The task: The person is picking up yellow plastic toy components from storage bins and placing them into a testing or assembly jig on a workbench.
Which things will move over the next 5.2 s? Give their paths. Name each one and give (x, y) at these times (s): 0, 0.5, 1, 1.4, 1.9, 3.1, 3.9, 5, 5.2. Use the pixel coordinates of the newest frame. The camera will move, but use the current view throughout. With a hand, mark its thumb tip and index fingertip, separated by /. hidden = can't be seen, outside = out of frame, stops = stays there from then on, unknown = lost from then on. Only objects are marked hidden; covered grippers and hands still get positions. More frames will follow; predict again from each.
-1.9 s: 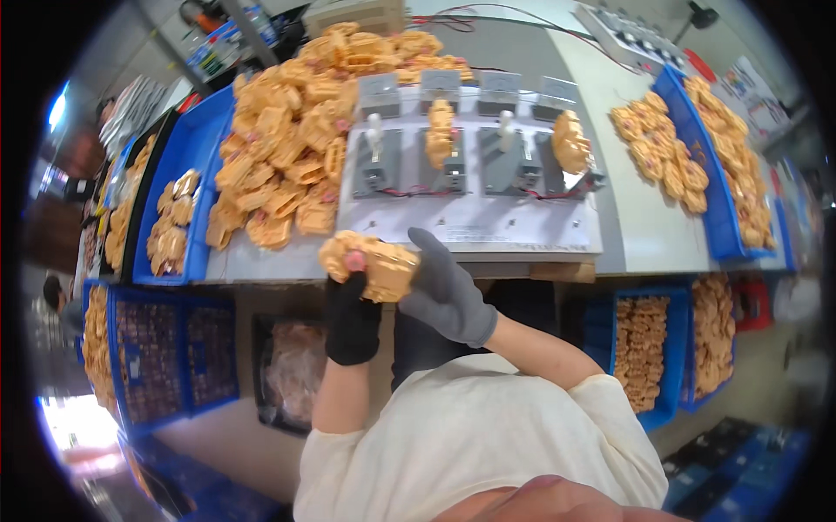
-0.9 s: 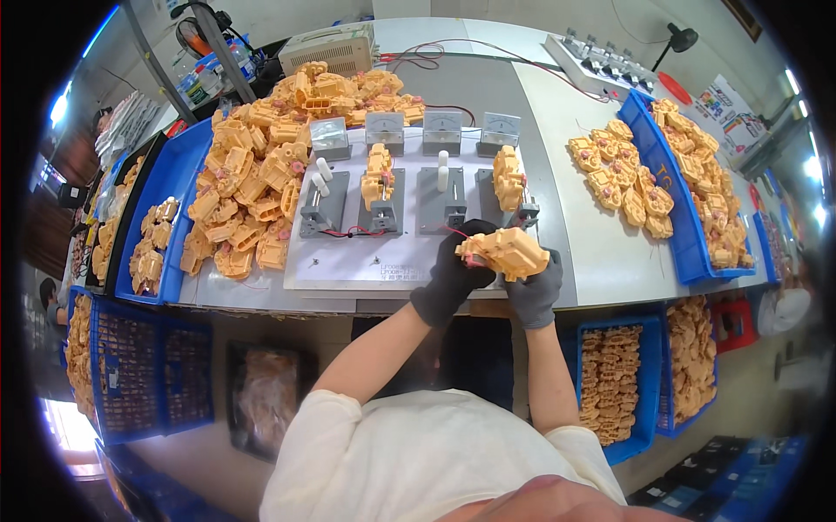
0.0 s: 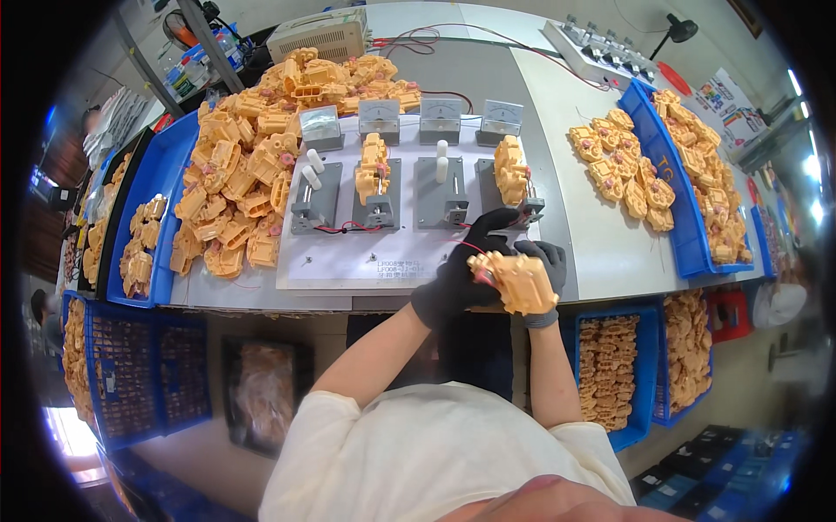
yellow plastic toy gearbox: (517, 282) (537, 277) (535, 285) (521, 281) (499, 286) (512, 259) (525, 138) (510, 169) (510, 169)
left hand: (503, 282)/(507, 229) (529, 289)/(519, 208) (523, 292)/(525, 253) (520, 277)/(501, 201) (499, 260)/(496, 220) (506, 269)/(493, 220) (532, 148)/(531, 131) (527, 288)/(542, 259) (482, 332)/(500, 312)
right hand: (511, 259)/(519, 246) (512, 264)/(522, 246) (551, 197)/(553, 182) (510, 155)/(524, 120) (496, 182)/(499, 147) (587, 201)/(596, 177) (511, 234)/(520, 228) (509, 251)/(520, 227) (512, 253)/(524, 231)

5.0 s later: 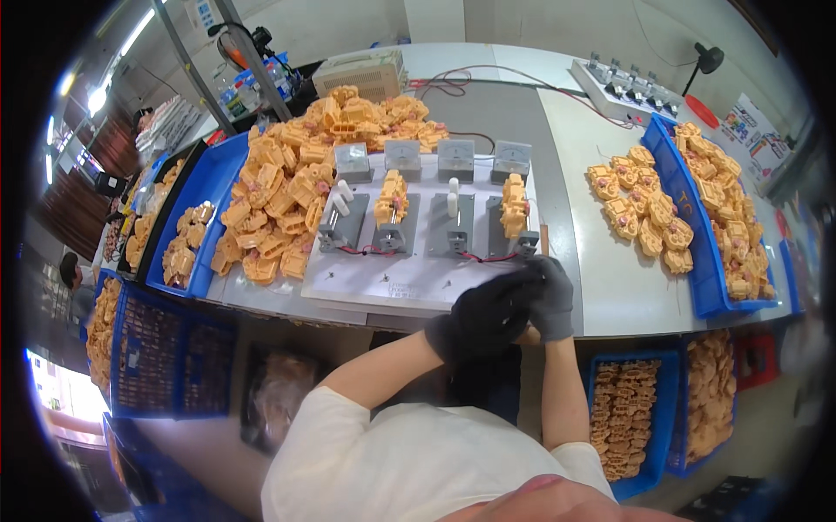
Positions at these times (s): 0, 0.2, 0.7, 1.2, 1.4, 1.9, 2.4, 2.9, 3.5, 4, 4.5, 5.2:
yellow plastic toy gearbox: hidden hidden hidden hidden hidden hidden hidden (234, 242) (227, 216) (311, 315) (301, 306) (351, 303)
left hand: (522, 317)/(536, 289) (477, 355)/(493, 337) (504, 284)/(502, 244) (515, 242)/(514, 208) (521, 262)/(510, 219) (323, 303)/(315, 287) (254, 288)/(240, 282) (246, 248)/(226, 238) (230, 219)/(219, 205) (283, 311)/(301, 288) (301, 326)/(302, 316) (347, 305)/(355, 284)
right hand: (516, 284)/(526, 261) (518, 286)/(531, 265) (544, 276)/(540, 271) (541, 277)/(534, 273) (542, 278)/(535, 273) (534, 292)/(538, 274) (409, 279)/(409, 272) (416, 280)/(417, 259) (396, 288)/(405, 267) (327, 342)/(331, 288) (310, 327)/(283, 304) (393, 282)/(401, 266)

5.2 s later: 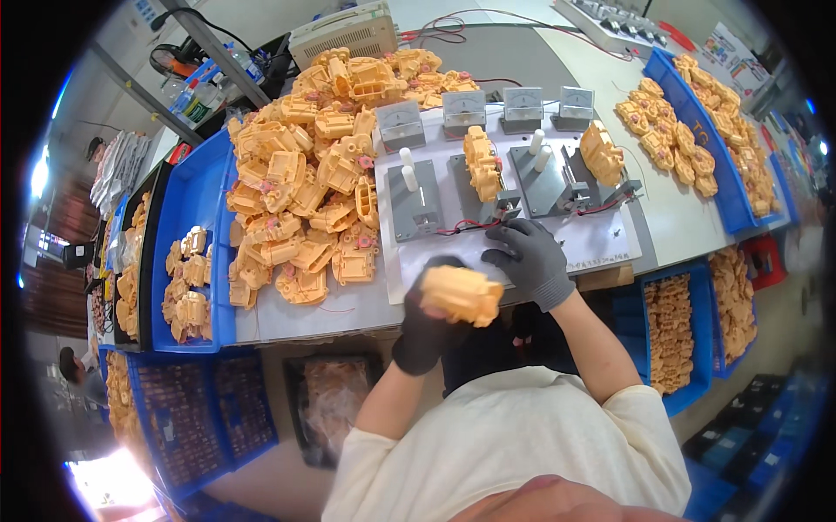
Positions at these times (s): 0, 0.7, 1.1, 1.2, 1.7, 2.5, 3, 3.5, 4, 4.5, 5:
yellow plastic toy gearbox: (482, 163) (467, 97) (652, 120) (650, 111) hidden hidden hidden hidden hidden hidden hidden
yellow plastic toy gearbox: (460, 295) (477, 254) (469, 237) (464, 236) (470, 225) (476, 137) (480, 163) stops
yellow plastic toy gearbox: hidden hidden hidden hidden hidden hidden hidden hidden hidden (268, 165) (430, 257)
left hand: (461, 299)/(454, 270) (489, 262)/(479, 217) (482, 260)/(452, 229) (481, 260)/(441, 226) (480, 261)/(433, 222) (496, 160)/(487, 135) (488, 221)/(480, 202) (475, 242)/(473, 227) (346, 266)/(331, 255) (302, 180)/(265, 155) (418, 257)/(395, 215)
right hand: (489, 256)/(492, 236) (472, 129)/(469, 73) (650, 109)/(661, 108) (653, 113)/(663, 114) (607, 193)/(611, 164) (500, 246)/(494, 218) (487, 250)/(499, 231) (496, 248)/(504, 240) (502, 241)/(507, 239) (496, 248)/(502, 244) (522, 279)/(510, 211)

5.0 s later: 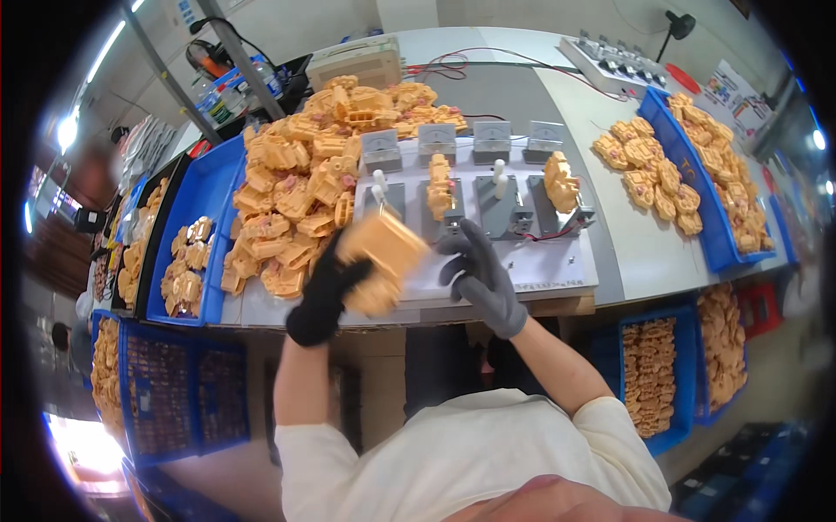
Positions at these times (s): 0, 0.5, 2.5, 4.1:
yellow plastic toy gearbox: (380, 261) (497, 276) (593, 279) (576, 283)
left hand: (367, 258)/(358, 223) (481, 314)/(502, 293) (588, 286)/(578, 228) (568, 287)/(567, 255)
right hand: (457, 288)/(456, 229) (535, 265)/(508, 246) (571, 272)/(573, 251) (655, 182)/(659, 167)

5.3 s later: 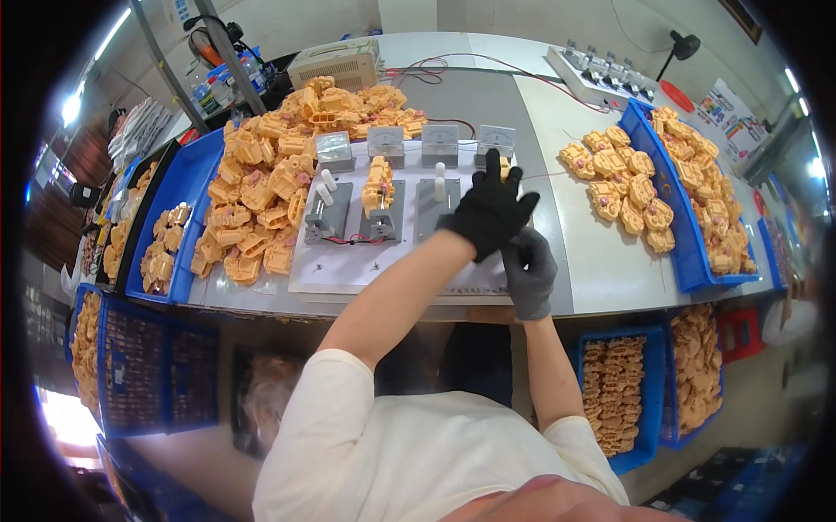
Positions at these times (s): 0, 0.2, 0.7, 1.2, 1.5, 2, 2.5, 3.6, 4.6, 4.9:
yellow plastic toy gearbox: (379, 185) (379, 185) (379, 185) (379, 185) (379, 185) (379, 185) (379, 185) (379, 185) (383, 181) (430, 95)
yellow plastic toy gearbox: hidden hidden hidden hidden hidden (220, 190) (304, 243) (270, 246) (383, 285) (381, 278)
left hand: (526, 204)/(521, 173) (509, 264)/(508, 243) (473, 327)/(475, 316) (374, 324)/(370, 313) (255, 242)/(244, 232) (224, 199)/(215, 202) (288, 236)/(290, 201) (280, 267)/(269, 249) (378, 264)/(388, 242) (375, 268)/(373, 245)
right hand: (501, 248)/(515, 231) (507, 263)/(522, 239) (483, 270)/(485, 258) (389, 265)/(390, 261) (393, 260)/(394, 248) (396, 261)/(397, 248) (371, 272)/(376, 234) (417, 281)/(417, 253) (370, 213)/(387, 179) (426, 126)/(455, 82)

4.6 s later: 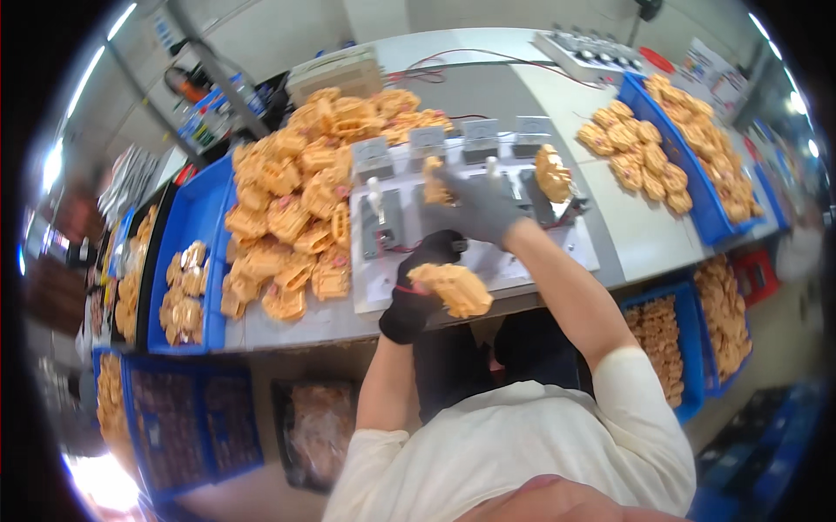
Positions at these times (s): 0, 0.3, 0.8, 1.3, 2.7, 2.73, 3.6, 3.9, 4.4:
yellow plastic toy gearbox: (436, 183) (483, 90) (629, 137) (644, 130) hidden hidden hidden hidden hidden
yellow plastic toy gearbox: (452, 288) (446, 282) (427, 282) (433, 274) (435, 178) (438, 182) (436, 189) stops
left hand: (448, 267)/(453, 244) (443, 272)/(436, 250) (437, 279)/(412, 266) (444, 279)/(412, 257) (457, 197)/(438, 161) (455, 194)/(430, 156) (294, 265)/(271, 257) (310, 293)/(294, 287) (270, 250)/(245, 259)
right hand: (433, 216)/(438, 179) (491, 121)/(507, 77) (633, 123)/(642, 125) (665, 138)/(673, 135) (456, 257)/(460, 232) (456, 255)/(461, 230) (464, 246)/(468, 243) stops

